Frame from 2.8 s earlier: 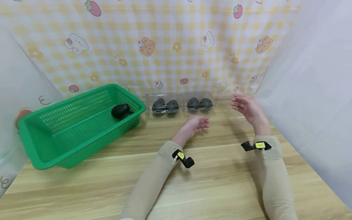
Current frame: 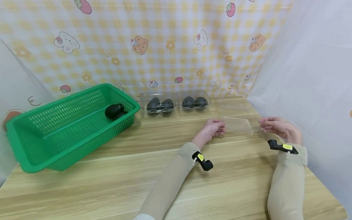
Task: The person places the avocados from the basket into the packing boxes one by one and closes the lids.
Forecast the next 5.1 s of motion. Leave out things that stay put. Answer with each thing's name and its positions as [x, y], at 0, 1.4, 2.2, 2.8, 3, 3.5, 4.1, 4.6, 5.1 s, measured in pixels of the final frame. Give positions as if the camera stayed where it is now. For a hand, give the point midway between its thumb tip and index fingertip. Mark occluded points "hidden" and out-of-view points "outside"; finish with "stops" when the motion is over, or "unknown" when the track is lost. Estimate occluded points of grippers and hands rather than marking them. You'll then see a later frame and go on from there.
clear plastic clamshell box: [239, 119] [238, 122] [236, 126] [232, 128] [230, 129] [227, 131] [226, 133] [225, 137] [222, 140]
left hand: [224, 123] [221, 130] [216, 134] [213, 138] [211, 137] [207, 131] [206, 130] [205, 131] [201, 133]
right hand: [260, 123] [256, 122] [252, 125] [249, 129] [248, 129] [246, 131] [246, 135] [246, 139] [242, 140]

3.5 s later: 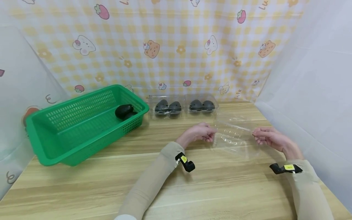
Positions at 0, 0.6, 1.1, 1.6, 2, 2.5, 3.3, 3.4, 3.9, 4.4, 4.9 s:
clear plastic clamshell box: [234, 134] [234, 137] [232, 140] [229, 143] [223, 143] [215, 143] [203, 143] [202, 143] [193, 143] [186, 142] [178, 142]
left hand: [215, 134] [213, 133] [212, 134] [208, 136] [201, 137] [194, 139] [182, 139] [180, 139] [173, 140] [165, 140] [157, 139]
right hand: [253, 136] [254, 140] [253, 144] [249, 144] [242, 144] [234, 144] [223, 142] [221, 141] [212, 140] [205, 139] [197, 139]

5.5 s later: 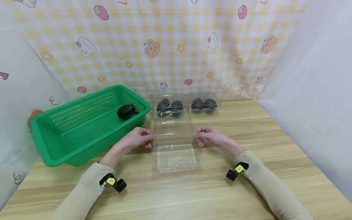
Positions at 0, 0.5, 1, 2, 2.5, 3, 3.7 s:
left hand: [153, 139] [152, 138] [149, 134] [136, 109] [132, 107] stops

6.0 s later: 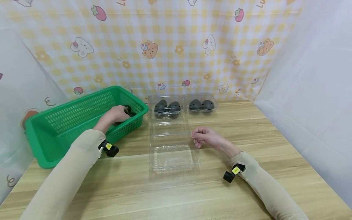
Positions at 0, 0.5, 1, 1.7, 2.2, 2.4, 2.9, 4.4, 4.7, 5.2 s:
dark avocado: hidden [129, 113] [129, 111] [129, 109] [129, 106] [129, 105] [130, 104] [140, 111] [140, 112] [141, 114]

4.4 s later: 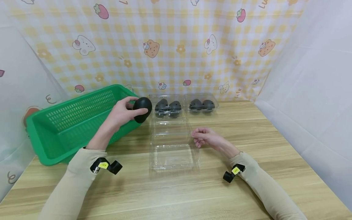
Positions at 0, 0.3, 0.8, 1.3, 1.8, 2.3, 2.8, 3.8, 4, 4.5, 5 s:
dark avocado: [142, 109] [142, 110] [142, 113] [144, 117] [148, 121] [154, 128] [160, 134] [170, 145] [172, 148] [175, 150] [177, 152]
left hand: [140, 104] [140, 105] [141, 108] [143, 111] [147, 116] [153, 123] [159, 130] [170, 142] [172, 144] [176, 147] [179, 150]

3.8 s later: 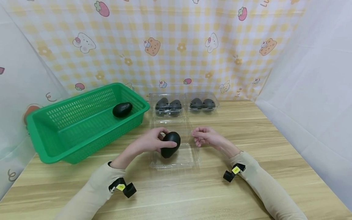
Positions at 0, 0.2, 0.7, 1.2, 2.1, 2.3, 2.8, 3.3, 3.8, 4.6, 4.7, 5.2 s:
dark avocado: [171, 144] [172, 147] [175, 149] [178, 151] [185, 151] stops
left hand: [170, 140] [172, 143] [176, 146] [179, 149] [179, 152] [178, 152] [175, 148] [173, 140] [170, 131] [158, 111] [157, 108] [152, 98]

